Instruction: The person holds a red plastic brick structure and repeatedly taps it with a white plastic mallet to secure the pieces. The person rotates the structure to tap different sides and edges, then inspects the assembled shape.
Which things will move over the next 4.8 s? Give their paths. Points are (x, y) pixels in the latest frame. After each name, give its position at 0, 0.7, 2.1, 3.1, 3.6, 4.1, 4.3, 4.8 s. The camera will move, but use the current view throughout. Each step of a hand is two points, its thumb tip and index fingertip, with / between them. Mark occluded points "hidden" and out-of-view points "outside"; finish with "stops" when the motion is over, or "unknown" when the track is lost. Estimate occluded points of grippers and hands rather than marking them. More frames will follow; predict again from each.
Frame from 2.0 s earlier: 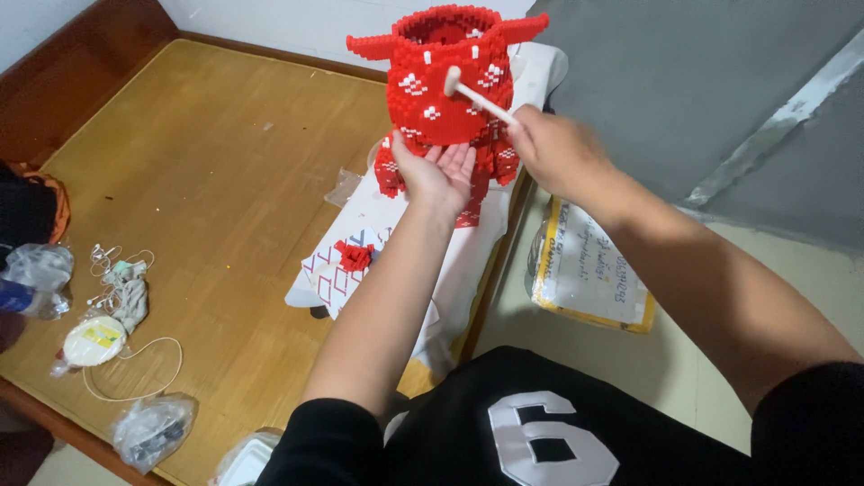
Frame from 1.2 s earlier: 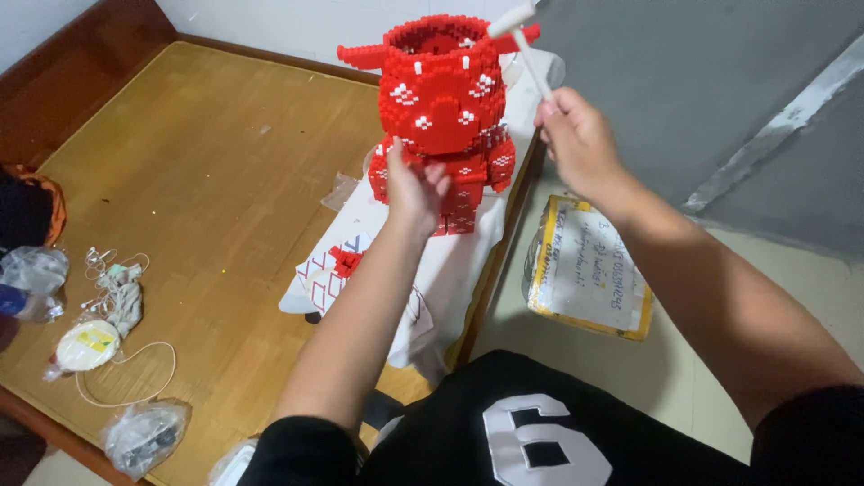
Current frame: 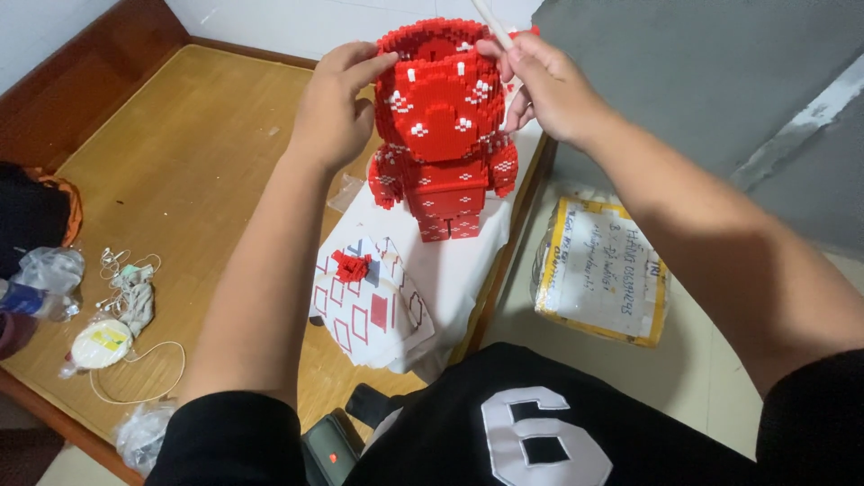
red plastic brick figure: (441, 124) (448, 117) (421, 120) (423, 103) (418, 104) (417, 116) stops
white plastic mallet: (491, 22) (483, 2) (547, 21) (489, 21) outside (493, 36) (507, 41) (509, 48)
left hand: (352, 103)/(390, 58) (416, 124)/(430, 58) (373, 86)/(348, 106) (432, 123)/(353, 83) (456, 151)/(357, 111) (421, 158)/(355, 93) (398, 158)/(357, 81) (428, 166)/(370, 140)
right hand: (513, 52)/(515, 81) (517, 45)/(492, 28) (552, 68)/(537, 93) (502, 65)/(492, 92) (489, 40)/(483, 64) (497, 78)/(487, 99) (504, 88)/(491, 111) (504, 91)/(496, 104)

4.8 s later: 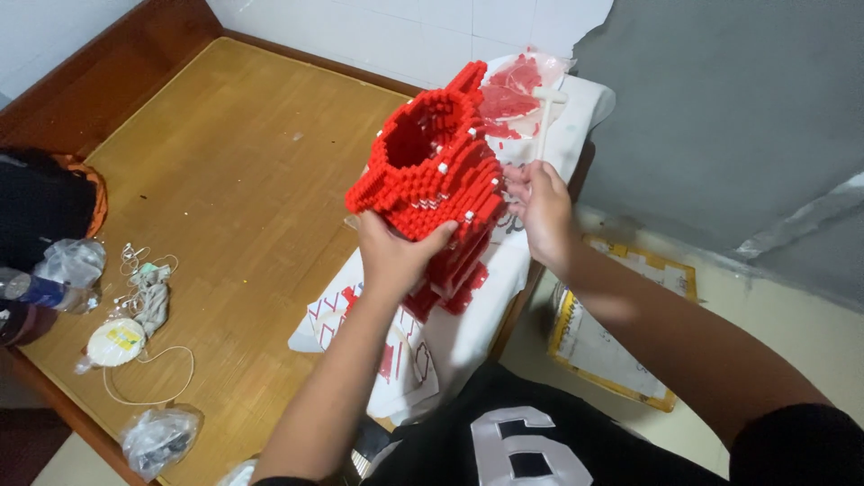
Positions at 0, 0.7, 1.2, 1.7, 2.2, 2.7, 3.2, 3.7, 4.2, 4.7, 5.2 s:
red plastic brick figure: (432, 189) (431, 197) (428, 208) (435, 214) (435, 219) (431, 226) (431, 224) (432, 221) (431, 222) (432, 221) (437, 218)
white plastic mallet: (544, 121) (575, 146) (472, 149) (511, 158) (553, 173) (485, 132) (451, 121) (432, 147) (428, 112) (421, 148) (476, 119)
left hand: (445, 242)/(386, 206) (393, 220)/(311, 157) (397, 200)/(375, 155) (376, 210)/(380, 157) (345, 215)/(354, 149) (402, 206)/(355, 124) (413, 189)/(366, 131) (403, 214)/(365, 130) (400, 213)/(363, 130) (403, 211)/(364, 127) (419, 182)/(411, 140)
right hand: (535, 166)/(524, 178) (556, 192)/(534, 203) (514, 179)/(528, 216) (546, 191)/(548, 220) (590, 202)/(574, 224) (528, 166)/(525, 191) (497, 168)/(492, 189) (483, 175)/(487, 198) (474, 163)/(474, 183) (473, 170)/(480, 196) (518, 168)/(505, 183)

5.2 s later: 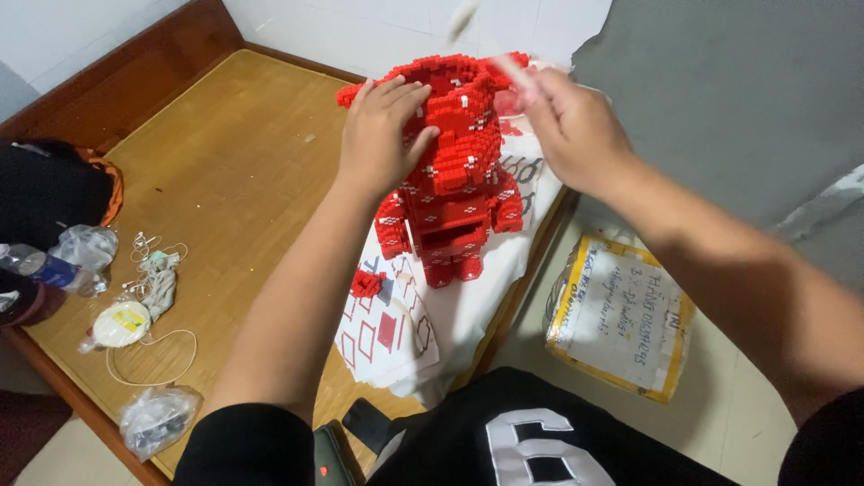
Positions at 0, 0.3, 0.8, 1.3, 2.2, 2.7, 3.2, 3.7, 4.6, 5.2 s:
red plastic brick figure: (448, 165) (448, 166) (450, 163) (456, 164) (452, 162) (448, 149) (445, 125) (458, 112) (454, 99) (453, 98)
white plastic mallet: (489, 50) (483, 76) (502, 62) (519, 42) (509, 68) (537, 66) (545, 142) (550, 110) (532, 94) (569, 92)
left hand: (433, 131)/(428, 89) (434, 130)/(427, 90) (431, 130)/(428, 93) (469, 107)/(452, 110) (467, 110)/(457, 95) (455, 114)/(440, 52) (441, 138)/(425, 81) (475, 107)/(454, 112) (480, 105)/(459, 106) (480, 103)/(464, 97)
right hand: (524, 95)/(512, 114) (526, 111)/(514, 111) (543, 97)/(541, 121) (543, 74)/(520, 60) (544, 115)/(549, 135) (579, 117)/(558, 147) (573, 179)/(555, 199) (586, 138)/(569, 160) (586, 115)/(571, 133) (591, 126)/(575, 146)

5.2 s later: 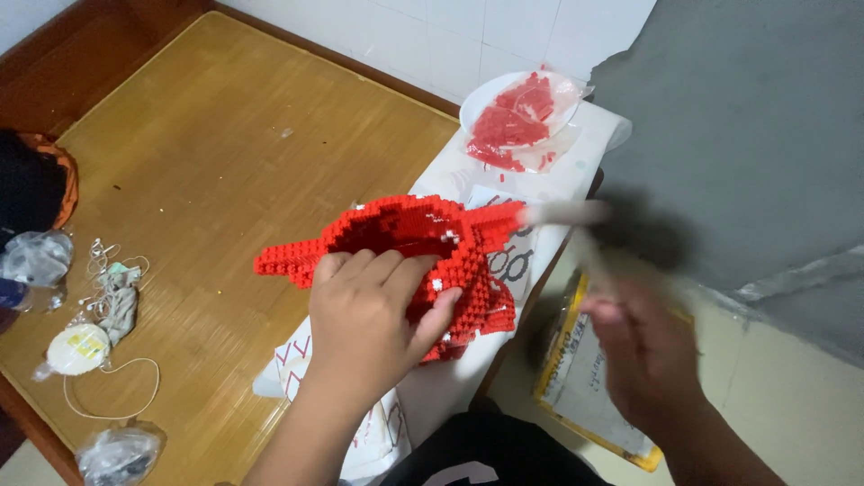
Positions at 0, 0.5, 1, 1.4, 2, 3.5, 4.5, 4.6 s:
red plastic brick figure: (419, 270) (402, 288) (401, 297) (398, 326) (386, 314) (384, 311) (375, 318) (377, 312)
white plastic mallet: (581, 240) (533, 299) (532, 252) (470, 366) (411, 339) (414, 287) (416, 290) (396, 316)
left hand: (455, 284)/(434, 268) (328, 298)/(307, 231) (354, 344)/(322, 296) (371, 363)/(336, 316) (356, 347)/(327, 299) (356, 348)/(330, 299) (348, 368)/(310, 293) (317, 364)/(297, 300)
right hand: (605, 308)/(581, 313) (536, 358)/(517, 378) (525, 314)/(513, 337) (513, 421)/(504, 417) (447, 411)/(454, 406) (463, 386)/(462, 382) (447, 398)/(446, 408) (445, 411)/(438, 423)

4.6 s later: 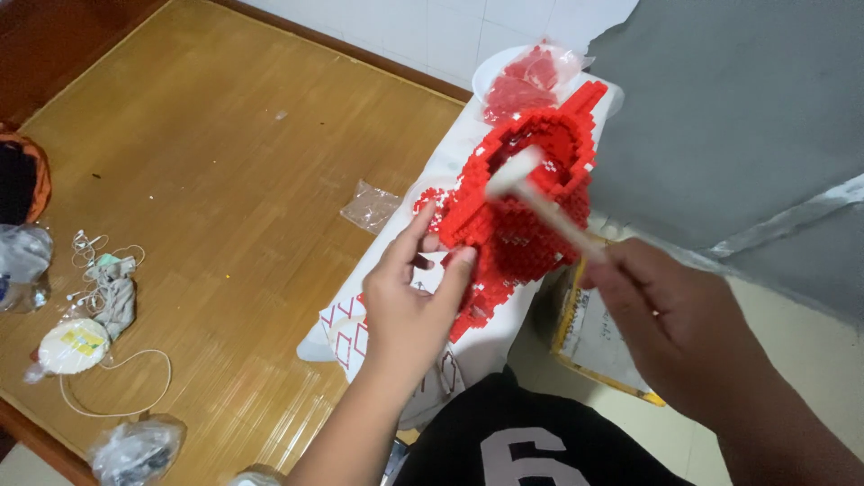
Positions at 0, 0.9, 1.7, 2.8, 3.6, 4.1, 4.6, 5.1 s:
red plastic brick figure: (520, 203) (521, 204) (522, 207) (516, 210) (508, 207) (508, 209) (508, 209) (508, 218)
white plastic mallet: (540, 203) (509, 224) (583, 192) (687, 132) (516, 179) (732, 163) (663, 124) (662, 109)
left hand: (466, 255)/(430, 206) (471, 259)/(452, 268) (473, 259)/(452, 270) (445, 260)/(441, 265) (446, 190)/(459, 258) (403, 201)/(425, 238) (610, 196)/(540, 123) (611, 169)/(548, 108)
right hand: (605, 272)/(586, 293) (574, 287)/(551, 296) (602, 294)/(586, 291) (688, 238)/(658, 259) (569, 241)/(579, 288) (743, 249)/(736, 289) (682, 171)/(666, 202) (703, 153)/(696, 187)

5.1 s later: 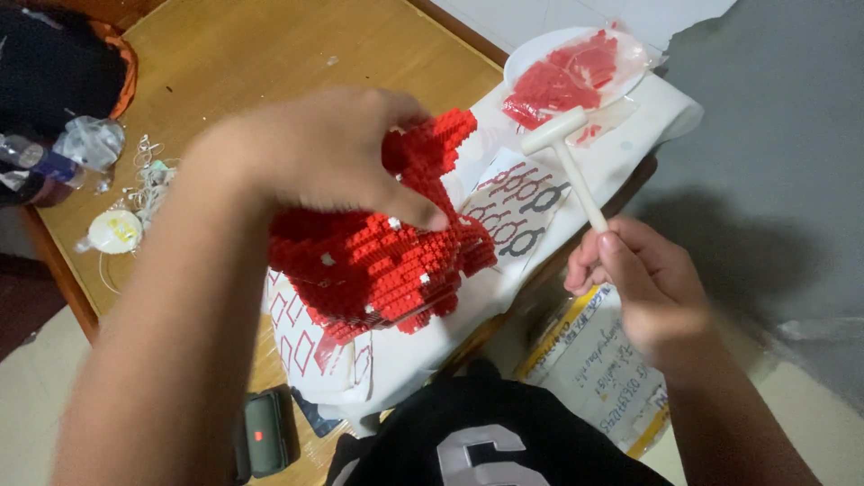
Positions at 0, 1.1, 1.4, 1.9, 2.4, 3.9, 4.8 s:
white plastic mallet: (570, 165) (497, 112) (613, 59) (535, 87) (555, 61) (528, 82) (466, 211)
left hand: (433, 231)/(426, 130) (476, 5)/(427, 109) outside/(459, 153) outside/(434, 114) (480, 1)/(461, 156) outside/(422, 111) (246, 285)/(259, 195)
right hand: (601, 238)/(587, 278) (567, 184)/(547, 208) (595, 173)/(575, 193) (555, 197)/(545, 212) (584, 161)/(570, 186) (575, 185)/(561, 205) (511, 277)/(504, 297)

